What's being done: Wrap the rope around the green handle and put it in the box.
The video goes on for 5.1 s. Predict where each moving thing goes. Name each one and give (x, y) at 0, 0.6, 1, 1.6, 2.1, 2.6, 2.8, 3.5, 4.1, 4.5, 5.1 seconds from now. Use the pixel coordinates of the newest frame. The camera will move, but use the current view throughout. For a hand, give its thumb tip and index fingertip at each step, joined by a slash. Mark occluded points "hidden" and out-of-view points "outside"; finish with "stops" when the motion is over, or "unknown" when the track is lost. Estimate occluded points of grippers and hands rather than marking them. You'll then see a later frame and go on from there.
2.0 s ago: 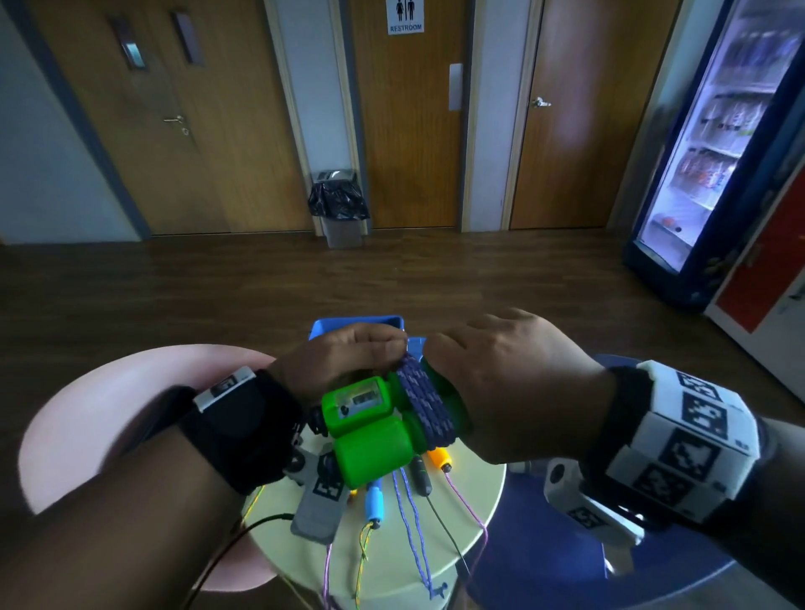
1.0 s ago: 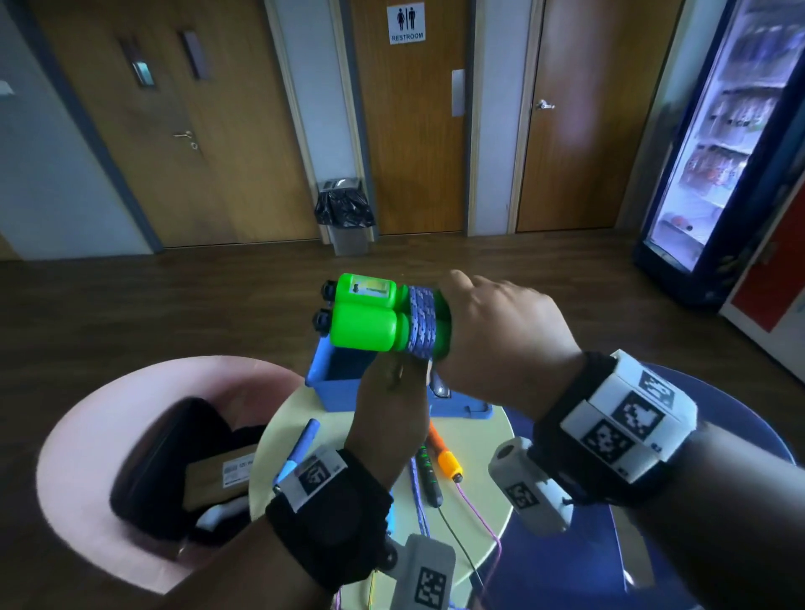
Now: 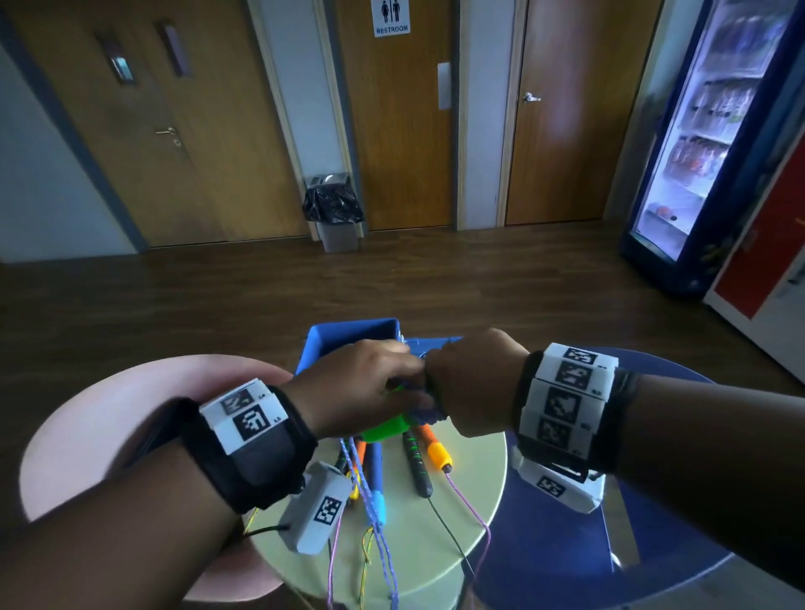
green-handled jump rope with purple cord: (405, 418) (417, 412) (416, 415) (410, 436) (454, 438) (450, 442) (446, 439) (425, 409) (389, 332) (405, 293) (427, 333)
left hand: (433, 402)/(417, 395) (431, 395)/(408, 397) (428, 395)/(410, 400) (419, 398)/(407, 402) (429, 376)/(420, 393) (424, 373)/(421, 381) (416, 371)/(412, 380) (420, 341)/(415, 355) (434, 362)/(418, 369) (427, 360)/(444, 381) (432, 372)/(399, 379)
right hand: (449, 399)/(447, 398) (476, 407)/(466, 382) (478, 401)/(466, 380) (473, 409)/(454, 389) (523, 408)/(494, 385) (521, 407)/(489, 380) (518, 412)/(487, 380) (499, 404)/(466, 363) (443, 365)/(441, 328) (452, 327)/(462, 295) (475, 346)/(478, 327)

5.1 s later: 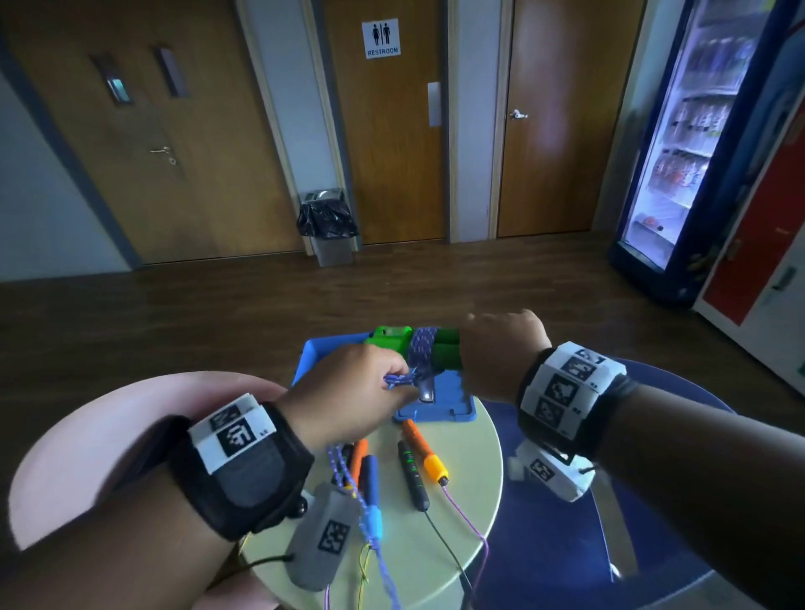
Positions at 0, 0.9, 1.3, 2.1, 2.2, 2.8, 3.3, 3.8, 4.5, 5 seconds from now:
green-handled jump rope with purple cord: (419, 346) (399, 424) (423, 448) (388, 364) (383, 355) (424, 356) (404, 484) (412, 488) (382, 418) (370, 453)
left hand: (424, 385)/(392, 392) (413, 391)/(404, 389) (410, 374)/(406, 386) (409, 385)/(383, 405) (412, 384)/(393, 414) (438, 416)/(445, 441) (426, 445)/(412, 442) (432, 425)/(421, 430) (425, 394)/(411, 425) (363, 357)/(367, 375)
right hand: (466, 358)/(469, 339) (466, 412)/(456, 400) (485, 427)/(463, 395) (447, 394)/(443, 361) (441, 388)/(440, 355) (465, 370)/(473, 352) (468, 460)/(467, 456) (471, 452)/(465, 430) (451, 421)/(442, 382) (446, 453)/(435, 420)

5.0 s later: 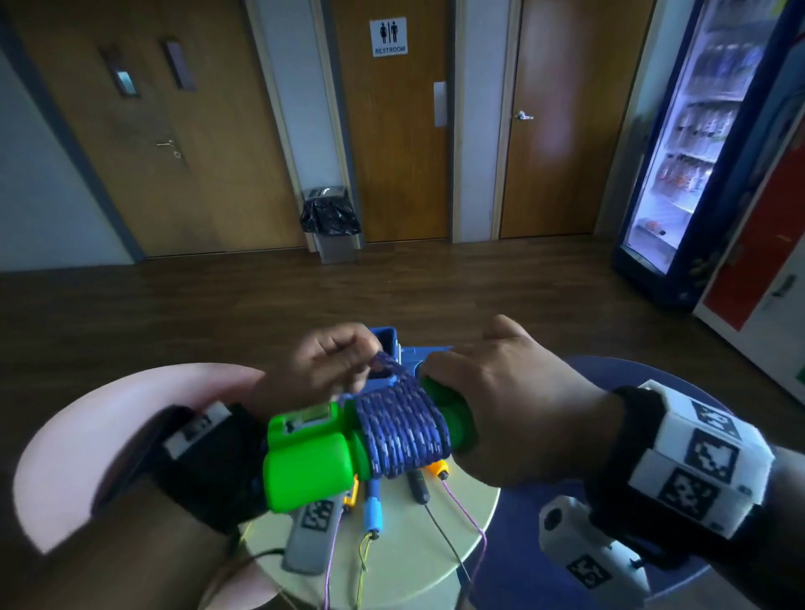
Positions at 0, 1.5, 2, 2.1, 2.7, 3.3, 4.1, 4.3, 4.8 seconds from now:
green-handled jump rope with purple cord: (380, 436) (409, 489) (412, 461) (410, 434) (389, 349) (434, 410) (424, 448) (431, 442) (466, 451)
left hand: (376, 343)/(377, 362) (423, 354)/(403, 364) (437, 376)/(434, 386) (433, 390)/(427, 385) (429, 377)/(431, 407) (438, 420)/(413, 417) (448, 415)/(421, 430) (451, 409)/(421, 421) (458, 388)/(437, 409)
right hand: (453, 439)/(443, 407) (483, 457)/(476, 441) (496, 463)/(483, 432) (493, 448)/(477, 409) (440, 378)/(456, 355) (467, 410)/(473, 415) (453, 434)/(444, 399) (441, 386)/(464, 399) (463, 383)/(470, 394)

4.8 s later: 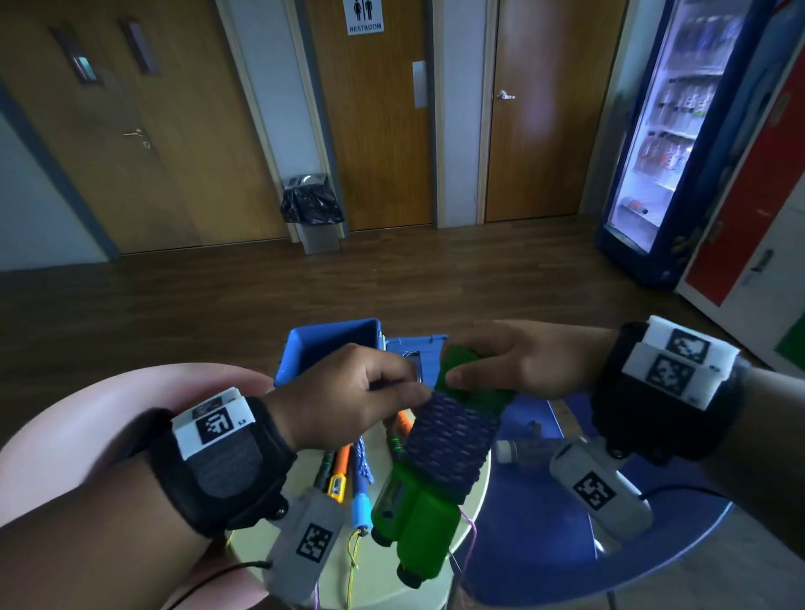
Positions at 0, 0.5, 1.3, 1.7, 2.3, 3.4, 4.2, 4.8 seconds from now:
green-handled jump rope with purple cord: (443, 455) (399, 394) (375, 328) (401, 336) (417, 417) (429, 398) (461, 409) (475, 408)
left hand: (433, 389)/(412, 411) (431, 369)/(436, 375) (420, 372)/(435, 381) (436, 379)/(432, 395) (429, 375)/(421, 384) (380, 365)/(378, 392) (414, 356)/(419, 386) (421, 339)/(413, 339)
right hand: (438, 383)/(447, 393) (458, 316)/(450, 349) (429, 296)/(427, 326) (424, 315)/(451, 320) (411, 350)/(426, 349) (441, 391)/(413, 377) (453, 340)/(419, 384) (478, 319)/(428, 378)

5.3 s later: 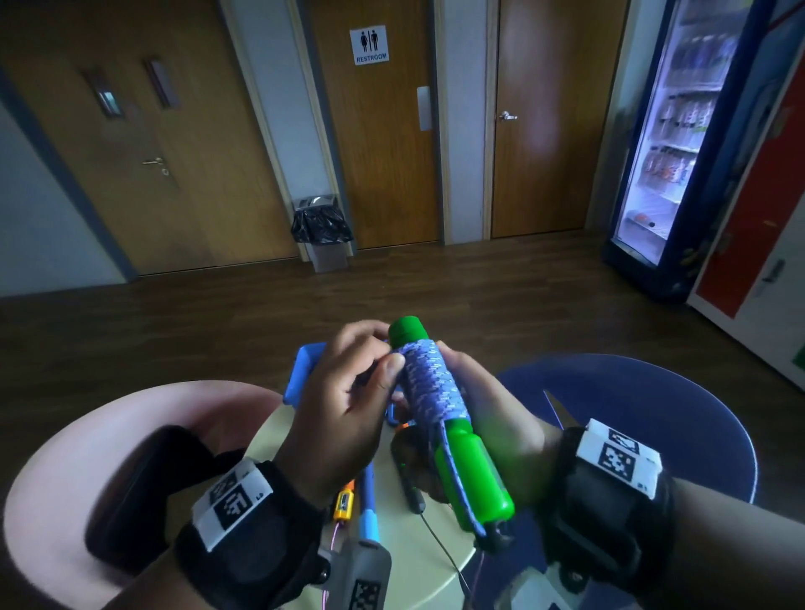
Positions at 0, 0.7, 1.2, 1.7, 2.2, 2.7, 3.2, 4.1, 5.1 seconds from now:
green-handled jump rope with purple cord: (444, 418) (429, 474) (434, 491) (420, 484) (439, 498) (442, 496) (431, 470) (440, 462) (369, 428)
left hand: (396, 355)/(406, 369) (391, 388)/(387, 408) (380, 405)/(370, 410) (355, 379)/(355, 386) (343, 416)/(367, 412) (369, 412)/(394, 403) (392, 393)/(388, 402) (408, 384)/(421, 398) (334, 380)/(349, 387)
right hand: (431, 340)/(397, 412) (403, 383)/(379, 436) (405, 392)/(373, 443) (372, 394)/(370, 439) (385, 406)/(373, 459) (396, 407)/(381, 439) (409, 384)/(397, 394) (413, 366)/(424, 382) (340, 353)/(353, 369)

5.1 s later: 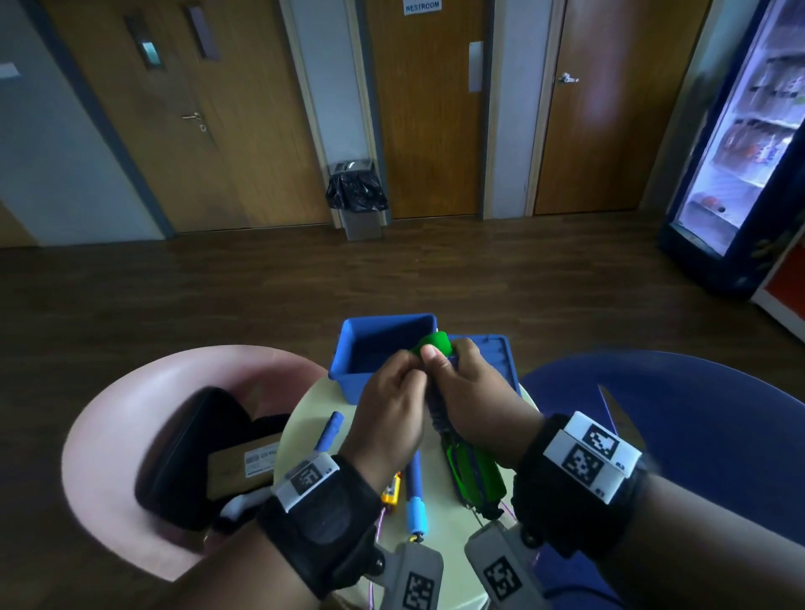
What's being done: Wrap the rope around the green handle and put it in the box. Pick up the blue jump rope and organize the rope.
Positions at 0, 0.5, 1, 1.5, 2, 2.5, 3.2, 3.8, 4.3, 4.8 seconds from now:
green-handled jump rope with purple cord: (455, 430) (331, 390) (321, 361) (352, 361) (347, 365) (398, 339) (404, 356) stops
blue jump rope handle with yellow cord: (415, 493) (415, 493) (415, 493) (415, 493) (415, 493) (415, 493) (415, 493) (415, 493) (420, 489) (440, 489)
left hand: (417, 372)/(430, 380) (323, 320)/(311, 341) (312, 309)/(310, 332) (334, 329)/(338, 327) (334, 321)/(325, 333) (342, 368)/(340, 365) (325, 410)/(340, 386) (305, 439)/(316, 430) unknown
right hand: (425, 342)/(434, 360) (293, 330)/(315, 371) (309, 368)/(314, 371) (370, 349)/(356, 366) (339, 384)/(359, 369) (387, 357)/(413, 350) (397, 369)/(412, 355) (400, 361)/(409, 363) (415, 497)/(437, 494) (431, 501)/(449, 501)

